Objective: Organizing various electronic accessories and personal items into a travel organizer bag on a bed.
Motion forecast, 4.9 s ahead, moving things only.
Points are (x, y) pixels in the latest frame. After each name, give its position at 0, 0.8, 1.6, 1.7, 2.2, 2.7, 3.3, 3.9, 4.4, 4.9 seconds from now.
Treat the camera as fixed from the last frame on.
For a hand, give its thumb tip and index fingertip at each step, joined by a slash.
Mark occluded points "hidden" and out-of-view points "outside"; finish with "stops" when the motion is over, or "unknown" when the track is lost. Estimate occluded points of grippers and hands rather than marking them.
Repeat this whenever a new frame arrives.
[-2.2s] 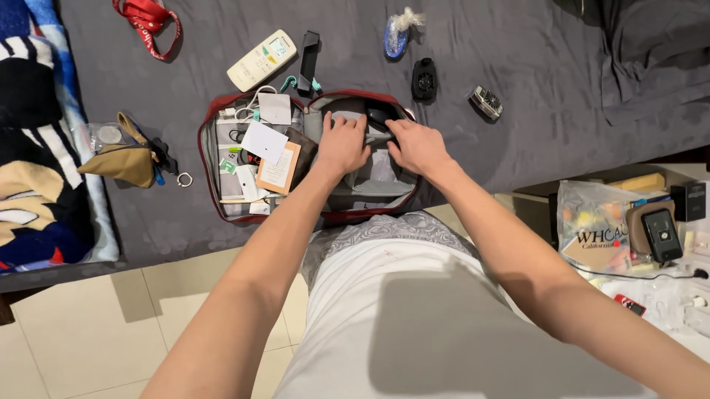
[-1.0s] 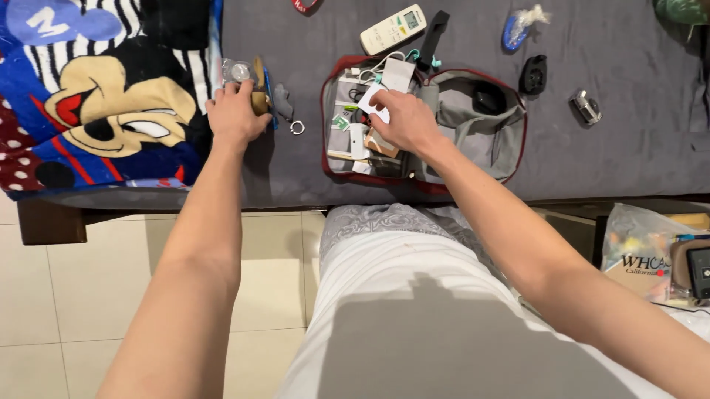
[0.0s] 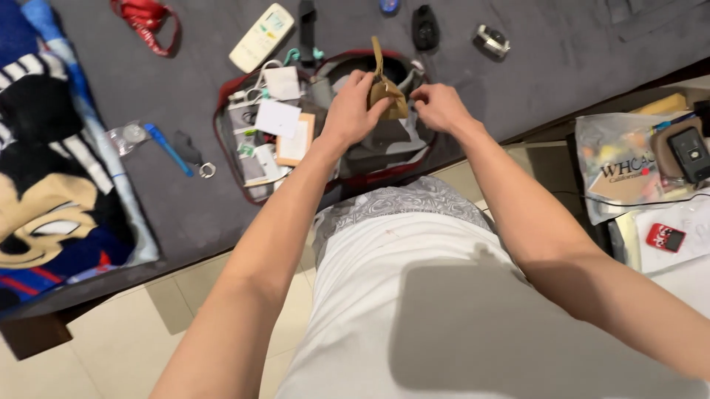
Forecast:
tan fabric pouch: (387, 99) (410, 117) (404, 120) (400, 119) (396, 116) (399, 110) stops
blue plastic stick-shaped tool: (167, 150) (167, 150) (167, 150) (167, 150) (167, 150) (167, 150) (167, 150) (149, 123) (289, 32) (361, 39)
flat black car-shaped trinket: (186, 149) (186, 149) (186, 149) (186, 149) (186, 149) (186, 149) (182, 139) (177, 128) (305, 64) (365, 71)
left hand: (390, 98)/(380, 84) (410, 117)/(390, 94) (378, 115)/(380, 101) (374, 116)/(381, 100) (372, 107)/(379, 93) (319, 115)/(316, 86) (230, 143)/(193, 122) (184, 129)/(167, 117) (319, 62)/(311, 35) (384, 69)/(372, 59)
right hand: (420, 101)/(412, 98) (404, 101)/(405, 92) (404, 134)/(398, 102) (404, 131)/(397, 102) (402, 127)/(399, 99) (385, 84)/(384, 61) (307, 97)/(303, 81) (324, 111)/(317, 98) (343, 93)/(334, 99) (385, 78)/(376, 79)

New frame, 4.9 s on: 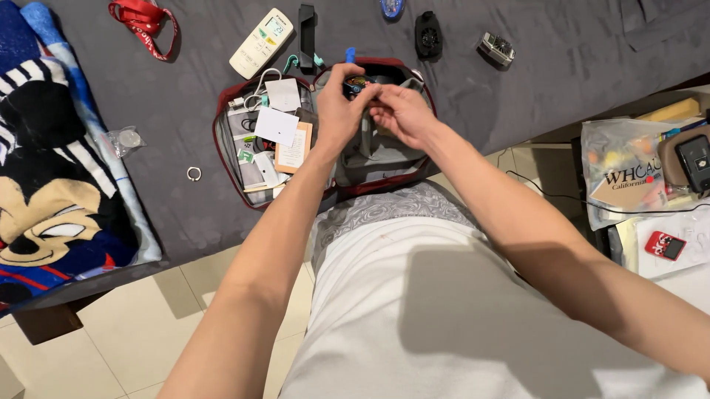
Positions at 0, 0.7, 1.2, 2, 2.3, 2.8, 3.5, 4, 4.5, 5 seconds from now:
blue plastic stick-shaped tool: (351, 58) (305, 81) (286, 80) (336, 122) (335, 123) (356, 125) (366, 96) stops
flat black car-shaped trinket: (356, 85) (365, 83) (337, 84) stops
left hand: (375, 86)/(362, 75) (324, 105)/(328, 88) (298, 108)/(308, 90) (333, 133)/(331, 150) (335, 131)/(339, 139) (354, 136)/(354, 135) (358, 129)/(354, 128) (359, 127)/(357, 114) (358, 118)/(359, 109) (361, 116)/(351, 98)
right hand: (378, 91)/(369, 91) (379, 80)/(377, 75) (346, 83)/(349, 76) (372, 112)/(372, 95) (361, 108)/(356, 99) (366, 99)/(363, 95) (369, 115)/(365, 110) (417, 116)/(415, 99) (382, 141)/(390, 114) (379, 124)/(396, 107)

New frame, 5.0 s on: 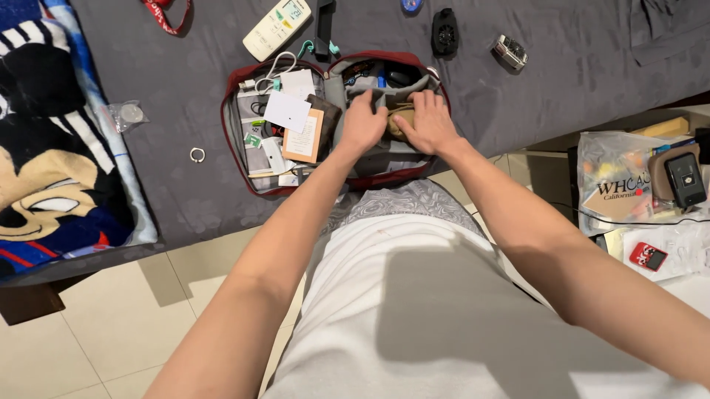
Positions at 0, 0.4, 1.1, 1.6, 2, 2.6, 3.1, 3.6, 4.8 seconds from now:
small silver ring: (197, 155) (197, 155) (285, 114) (356, 80) (356, 77) hidden hidden hidden hidden
coin in clear plastic sleeve: (130, 114) (130, 114) (130, 114) (130, 114) (130, 114) (130, 114) (125, 113) (189, 88) (390, 75)
left hand: (379, 107)/(368, 89) (224, 96)/(215, 73) (218, 110)/(208, 99) (354, 79)/(350, 66) (346, 76)/(345, 66) (232, 100)/(232, 78) (161, 130)/(134, 96) (193, 93)/(184, 73) (379, 70)/(377, 70)
right hand: (394, 117)/(411, 102) (361, 89)/(375, 68) (368, 78)/(382, 62) (439, 92)/(451, 79) (440, 96)/(451, 81) (408, 78)/(410, 61) (353, 91)/(354, 76) (356, 101)/(356, 94) (405, 70)/(405, 79)

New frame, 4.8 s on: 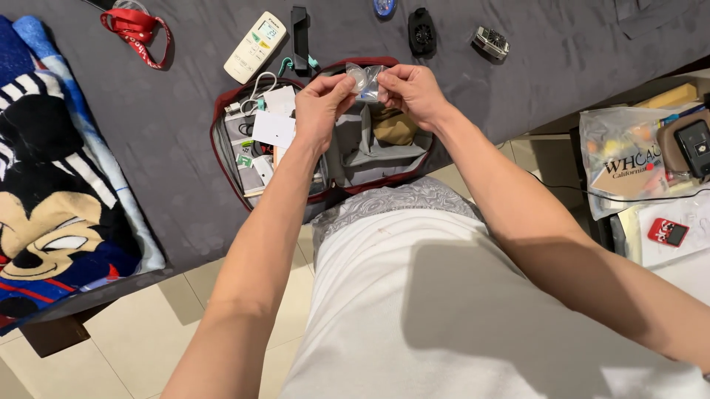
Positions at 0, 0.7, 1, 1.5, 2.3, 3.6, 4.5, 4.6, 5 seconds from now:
coin in clear plastic sleeve: (364, 82) (347, 87) (345, 99) (329, 110) (340, 113) (339, 121) (341, 119) (340, 119) (336, 123)
left hand: (351, 79)/(350, 79) (335, 88)/(328, 93) (333, 105)/(335, 95) (316, 100)/(320, 106) (325, 108)/(329, 102) (334, 123)/(335, 117) (336, 124)/(333, 114) (337, 123)/(334, 109) (340, 128)/(336, 116)
right hand: (379, 76)/(380, 84) (365, 83)/(361, 84) (359, 92)/(357, 95) (350, 97)/(346, 97) (357, 93)/(355, 96) (355, 103)/(354, 105) (355, 103)/(354, 106) (355, 104)/(354, 105) (351, 116)/(350, 111)

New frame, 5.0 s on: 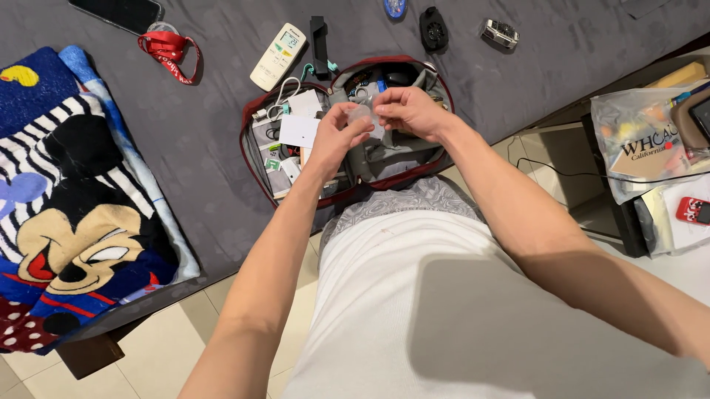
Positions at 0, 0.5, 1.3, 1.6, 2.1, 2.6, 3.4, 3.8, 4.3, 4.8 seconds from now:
coin in clear plastic sleeve: (364, 115) (368, 121) (361, 117) (364, 118) (392, 124) (493, 125) outside outside outside outside
left hand: (370, 118)/(363, 109) (366, 118)/(363, 114) (358, 124)/(348, 92) (360, 119)/(351, 99) (392, 127)/(383, 113) (489, 122)/(482, 107) outside outside outside outside
right hand: (376, 109)/(374, 105) (372, 116)/(366, 102) (375, 108)/(369, 104) (377, 106)/(372, 104) (404, 111)/(399, 110) (513, 117)/(501, 115) outside outside outside outside

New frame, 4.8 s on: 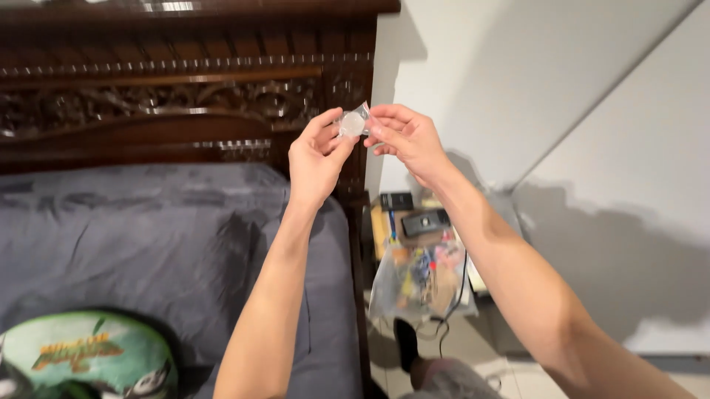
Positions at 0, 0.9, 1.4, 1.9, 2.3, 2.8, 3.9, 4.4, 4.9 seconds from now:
coin in clear plastic sleeve: (353, 123) outside outside outside hidden hidden hidden hidden hidden
left hand: (353, 138)/(338, 108) outside outside (348, 54)/(327, 13) (316, 264)/(307, 239) outside outside outside outside
right hand: (372, 128)/(372, 114) outside outside (362, 52)/(362, 15) (322, 206)/(311, 186) outside outside outside outside

